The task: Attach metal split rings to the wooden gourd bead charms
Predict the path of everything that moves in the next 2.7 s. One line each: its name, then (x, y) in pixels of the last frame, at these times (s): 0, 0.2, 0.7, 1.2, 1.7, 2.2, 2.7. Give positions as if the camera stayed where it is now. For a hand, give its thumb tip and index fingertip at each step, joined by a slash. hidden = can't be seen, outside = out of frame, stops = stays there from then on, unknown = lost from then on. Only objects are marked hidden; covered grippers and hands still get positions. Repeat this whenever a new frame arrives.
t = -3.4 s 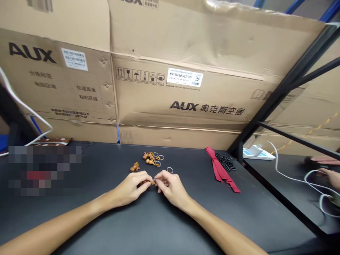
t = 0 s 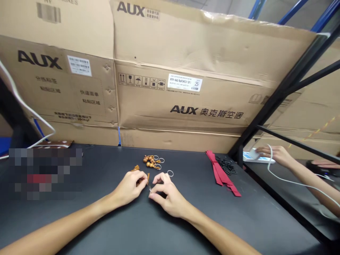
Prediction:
wooden gourd bead charm: (147, 178) (146, 178) (142, 176) (137, 174) (133, 172) stops
metal split ring: (150, 189) (160, 180) hidden hidden hidden (165, 174) (165, 174)
wooden gourd bead charm: (150, 165) (150, 165) (150, 165) (155, 184) (153, 189) (150, 188) (151, 187)
metal split ring: (158, 166) (158, 166) (158, 166) (152, 193) (153, 194) (155, 186) (156, 185)
left hand: (147, 180)/(147, 185) (145, 179)/(145, 183) (146, 178)/(148, 176) (148, 185)/(157, 180) (149, 188)/(150, 192) (148, 185)/(149, 192) (149, 183)/(148, 190)
right hand: (151, 195)/(152, 197) (159, 185)/(160, 189) (155, 182)/(158, 169) (155, 195)/(155, 195) (157, 195)/(157, 194) (156, 184)/(155, 186) (156, 184)/(159, 189)

